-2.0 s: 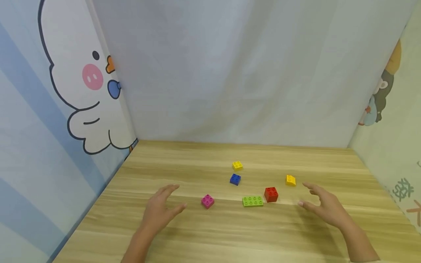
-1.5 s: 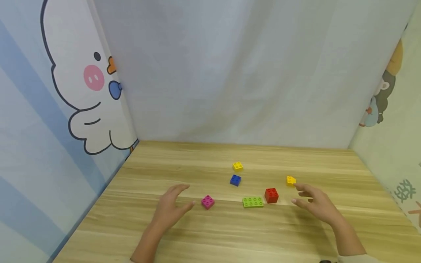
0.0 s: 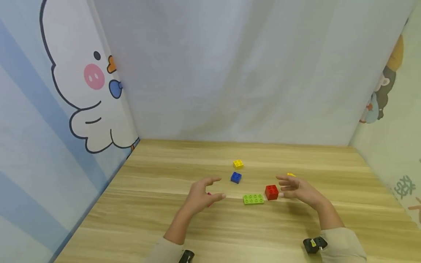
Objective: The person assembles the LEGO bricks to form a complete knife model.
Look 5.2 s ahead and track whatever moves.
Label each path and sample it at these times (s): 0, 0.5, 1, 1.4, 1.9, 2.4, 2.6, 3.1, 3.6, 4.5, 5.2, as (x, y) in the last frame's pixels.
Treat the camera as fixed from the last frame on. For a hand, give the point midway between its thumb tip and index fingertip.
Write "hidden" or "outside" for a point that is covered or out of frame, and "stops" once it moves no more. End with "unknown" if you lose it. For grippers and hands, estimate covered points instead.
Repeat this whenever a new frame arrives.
red square LEGO brick: (272, 192) (272, 192) (272, 192) (272, 192) (272, 192) (271, 193) (272, 193) (273, 193) (272, 193) (257, 193) (254, 194)
lime green flat LEGO plate: (253, 199) (253, 199) (253, 199) (253, 199) (253, 199) (253, 199) (253, 199) (251, 196) (248, 189) (245, 182) (250, 185)
left hand: (220, 182) (228, 182) (235, 184) (239, 187) (244, 194) (244, 195) (244, 196) (242, 194) (240, 187) (239, 180) (242, 181)
right hand: (271, 182) (269, 185) (268, 187) (268, 188) (268, 188) (271, 191) (269, 190) (268, 190) (268, 191) (255, 191) (250, 192)

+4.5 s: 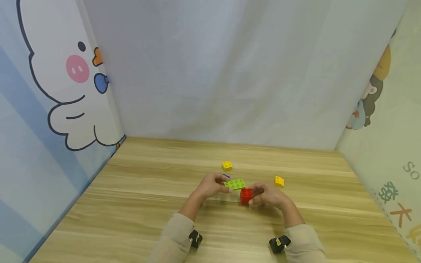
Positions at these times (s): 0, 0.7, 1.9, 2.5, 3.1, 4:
lime green flat LEGO plate: (235, 184) (239, 188) (244, 192) stops
left hand: (228, 182) (232, 183) (238, 188) (237, 189) (236, 188) (234, 186)

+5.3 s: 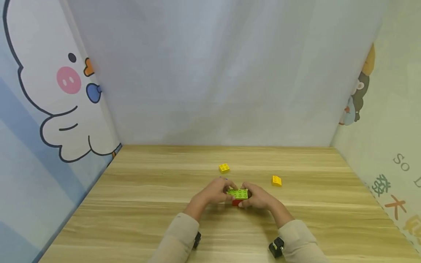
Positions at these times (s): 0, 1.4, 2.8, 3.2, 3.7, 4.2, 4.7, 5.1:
left hand: (232, 190) (233, 190) (230, 190) (225, 188) (216, 190) (207, 193) (198, 195) (194, 197)

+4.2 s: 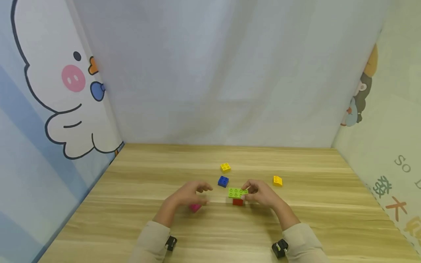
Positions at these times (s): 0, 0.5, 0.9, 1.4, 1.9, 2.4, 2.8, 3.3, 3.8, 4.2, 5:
magenta square LEGO brick: (195, 207) (195, 207) (195, 207) (195, 205) (195, 204) (195, 200) (197, 198) (201, 198) (206, 194) (211, 192) (219, 191)
left hand: (208, 192) (200, 194) (195, 196) (193, 200) (191, 199) (192, 196) (194, 194) (198, 195) (203, 191) (208, 189) (215, 189)

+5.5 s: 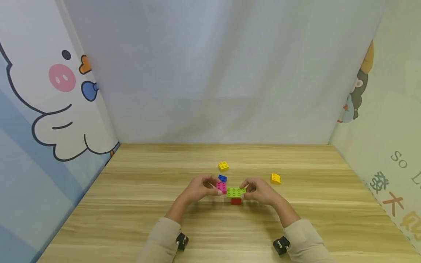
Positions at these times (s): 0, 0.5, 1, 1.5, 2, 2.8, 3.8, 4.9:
magenta square LEGO brick: (221, 188) (225, 187) (229, 186) (233, 187) (235, 188) stops
left hand: (218, 185) (221, 182) (226, 181) (230, 183) (231, 184) (231, 185) (229, 184) (218, 181)

